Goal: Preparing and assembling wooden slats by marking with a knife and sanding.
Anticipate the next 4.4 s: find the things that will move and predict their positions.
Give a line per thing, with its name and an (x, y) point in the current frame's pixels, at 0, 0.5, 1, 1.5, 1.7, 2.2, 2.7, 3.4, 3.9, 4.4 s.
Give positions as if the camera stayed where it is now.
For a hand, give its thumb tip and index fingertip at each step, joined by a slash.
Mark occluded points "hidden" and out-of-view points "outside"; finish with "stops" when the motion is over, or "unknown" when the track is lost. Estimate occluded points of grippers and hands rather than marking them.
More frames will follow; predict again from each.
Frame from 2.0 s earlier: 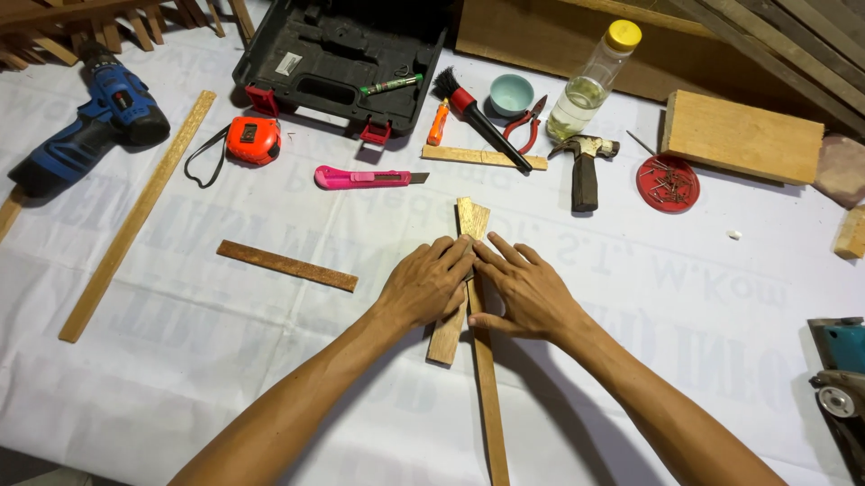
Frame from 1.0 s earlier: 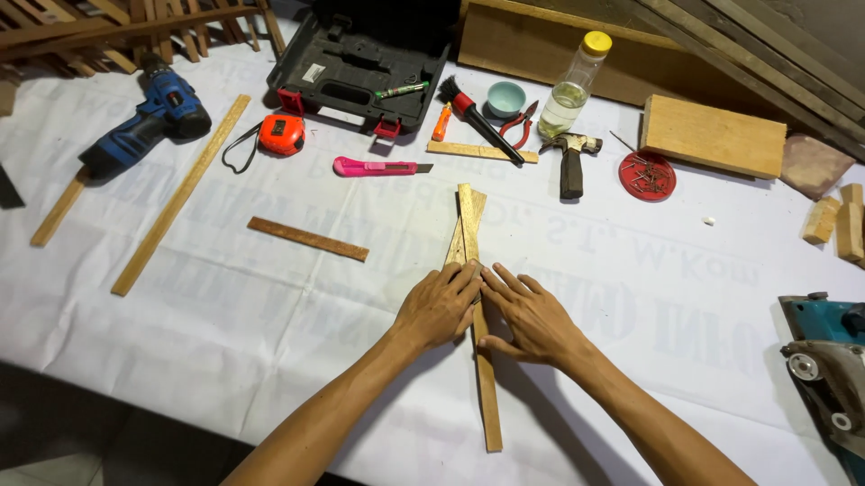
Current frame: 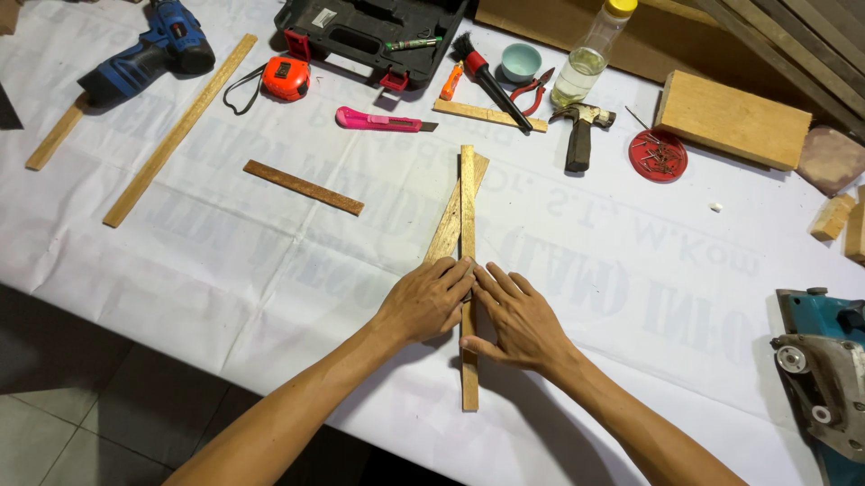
long thin wooden slat: (469, 273) (453, 263) (450, 260) (462, 276) (473, 278) (477, 285) (458, 277) (456, 267) (468, 280) (475, 280)
left hand: (458, 306)/(466, 275) (445, 210)/(454, 182) (446, 187)/(454, 162) (455, 278)/(462, 249) (464, 337)/(472, 306) (472, 362)/(477, 330) (449, 229)/(456, 203) (448, 197)/(456, 171) (460, 317)/(469, 285) (469, 333)/(472, 300)
right hand: (458, 342)/(479, 278) (446, 237)/(467, 186) (442, 233)/(464, 168) (470, 292)/(474, 259) (482, 351)/(482, 311) (481, 373)/(487, 327) (457, 247)/(467, 203) (452, 222)/(466, 174) (466, 351)/(479, 288) (476, 353)/(485, 300)

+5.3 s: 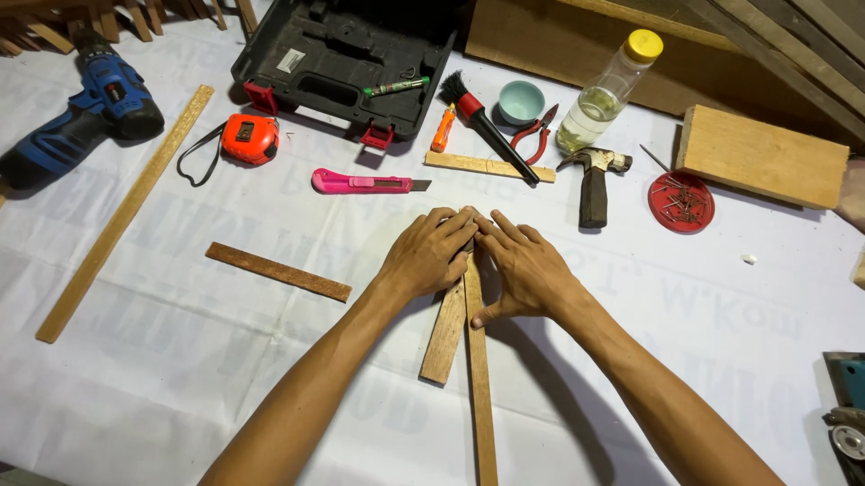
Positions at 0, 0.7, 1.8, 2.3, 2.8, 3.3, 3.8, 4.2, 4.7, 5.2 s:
long thin wooden slat: (478, 359) (498, 384) (476, 369) (479, 375) (500, 382) (498, 384) (477, 379) (481, 380) (508, 384) (508, 384)
gray-brown sanding block: hidden hidden hidden hidden hidden hidden (467, 270) (467, 262) (582, 335) (670, 393)
left hand: (461, 257)/(470, 226) (495, 419)/(505, 383) (460, 263)/(470, 232) (467, 295)/(476, 263) (503, 461)/(514, 419) (494, 420)/(506, 383) (465, 291)/(474, 258) (464, 287)/(473, 257) (579, 348)/(601, 321) (682, 432)/(692, 408)
right hand: (475, 338)/(480, 232) (507, 474)/(513, 376) (463, 315)/(482, 236) (472, 315)/(482, 267) (512, 480)/(513, 412) (505, 441)/(508, 378) (469, 309)/(486, 275) (470, 312)/(483, 263) (599, 379)/(604, 341) (695, 451)/(702, 411)

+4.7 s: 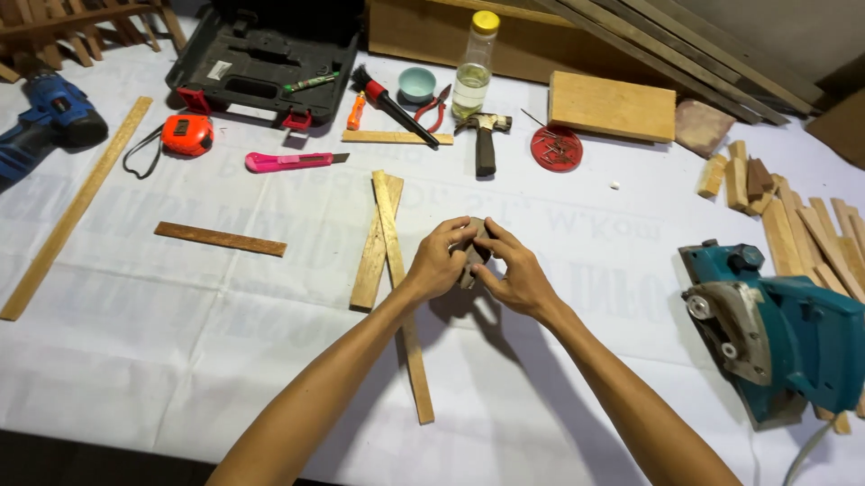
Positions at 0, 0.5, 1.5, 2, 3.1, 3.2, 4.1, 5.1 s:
long thin wooden slat: (401, 292) (401, 292) (412, 300) (404, 292) (416, 263) (425, 257) (415, 243) (358, 264)
gray-brown sanding block: (473, 252) (560, 296) stops
left hand: (459, 250)/(475, 228) (554, 310)/(561, 292) (424, 294)/(418, 269) (407, 255)/(385, 241) (391, 233)/(385, 220) (398, 234)/(390, 224) (383, 265)/(373, 252) (365, 293)/(357, 297)
right hand: (475, 269)/(475, 240) (564, 322)/(567, 292) (435, 298)/(429, 261) (419, 250)/(398, 222) (400, 245)/(381, 211) (397, 256)/(386, 211) (431, 252)/(422, 234) (351, 240)/(352, 207)

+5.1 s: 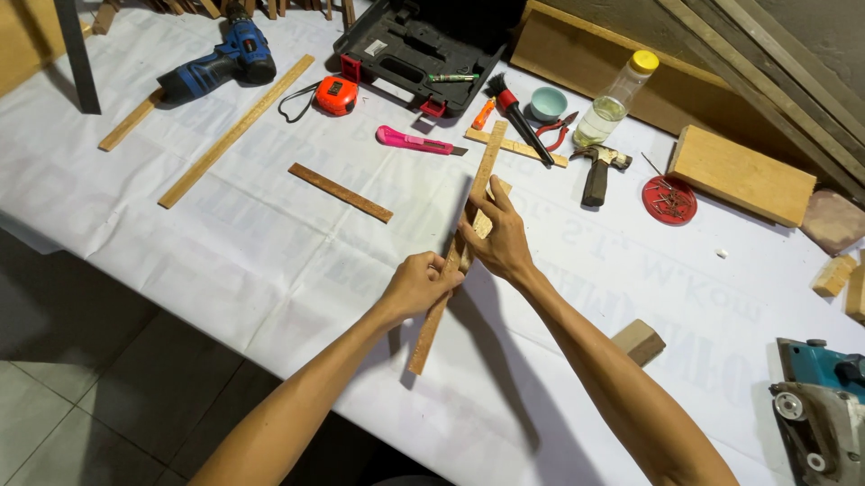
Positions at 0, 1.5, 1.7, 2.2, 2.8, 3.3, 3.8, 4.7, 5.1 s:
long thin wooden slat: (458, 248) (500, 303) (500, 303) (500, 303) (500, 303) (500, 303) (502, 301) (490, 303) (497, 303)
gray-brown sanding block: (635, 346) (635, 346) (635, 346) (648, 355) (654, 345) (535, 300) (493, 275) (492, 208) (480, 260)
left hand: (459, 276)/(448, 278) (551, 309)/(558, 281) (607, 327)/(604, 306) (651, 362)/(628, 343) (656, 348)/(651, 336) (557, 343)/(544, 276) (491, 302)/(501, 270) (489, 211)/(496, 199) (487, 278)/(490, 258)
right hand: (461, 225)/(471, 195) (603, 307)/(620, 269) (647, 337)/(669, 301) (629, 393)/(672, 327) (631, 387)/(684, 331) (561, 347)/(558, 292) (505, 309)/(520, 244) (485, 312)/(514, 220) (492, 305)/(503, 251)

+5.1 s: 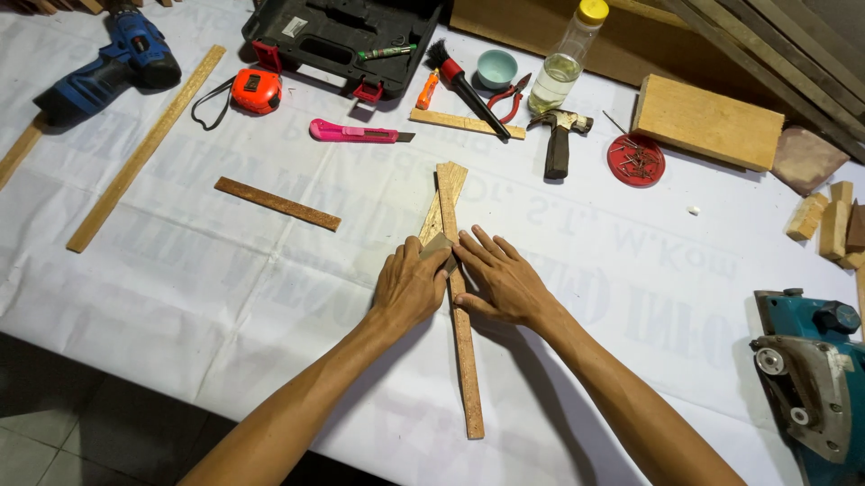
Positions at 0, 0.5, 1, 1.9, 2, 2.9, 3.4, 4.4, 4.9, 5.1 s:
long thin wooden slat: (459, 297) (452, 273) (450, 263) (450, 297) (448, 294) (454, 314) (451, 314) (449, 313) (447, 294) (447, 294)
gray-brown sanding block: (435, 254) (433, 229) (433, 232) (434, 197) (435, 183) (440, 266) (432, 226) (429, 249) (427, 176) (428, 177)
left hand: (442, 276)/(444, 253) (432, 240)/(439, 216) (434, 233)/(442, 207) (442, 205)/(443, 185) (442, 189)/(441, 172) (429, 290)/(440, 260) (448, 234)/(420, 224) (445, 259)/(418, 240) (444, 182)/(416, 173) (444, 185)/(417, 174)
right hand: (452, 304)/(457, 243) (442, 269)/(450, 214) (444, 260)/(452, 210) (443, 286)/(461, 196) (443, 287)/(461, 195) (451, 300)/(455, 235) (443, 277)/(451, 204) (441, 282)/(454, 211) stops

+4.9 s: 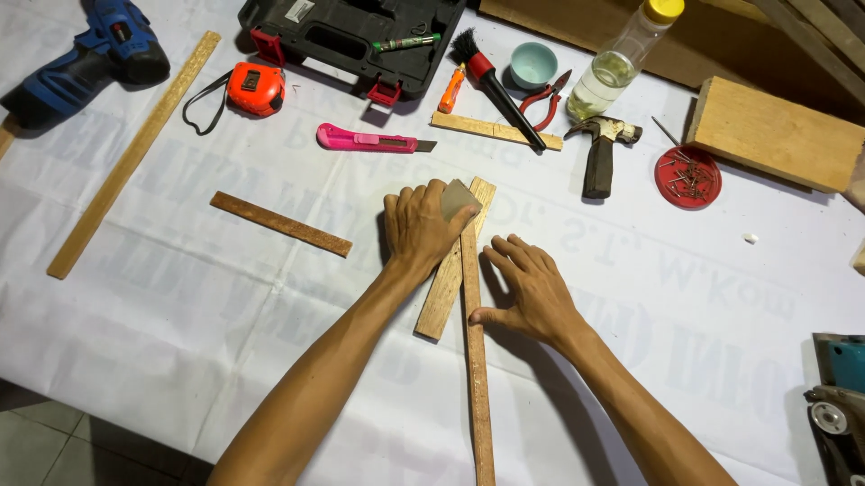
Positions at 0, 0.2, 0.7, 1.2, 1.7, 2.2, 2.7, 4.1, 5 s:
long thin wooden slat: (474, 337) (475, 338) (489, 374) (501, 392) (498, 379) (488, 366) (479, 352) (491, 390) (483, 371)
gray-brown sanding block: (457, 203) (458, 204) (473, 314) (494, 417) (487, 376) (475, 313) (465, 247) (479, 416) (471, 318)
left hand: (477, 214)/(444, 200) (477, 217)/(445, 201) (479, 320)/(459, 309) (493, 399)/(484, 378) (491, 358)/(488, 338) (479, 301)/(477, 285) (468, 237)/(467, 220) (483, 407)/(486, 385) (478, 306)/(477, 294)
right hand: (469, 328)/(489, 249) (470, 329)/(492, 244) (506, 337)/(504, 308) (503, 453)/(503, 409) (493, 413)/(499, 370) (478, 346)/(486, 311) (465, 280)/(474, 250) (500, 471)/(494, 410) (486, 355)/(489, 312)

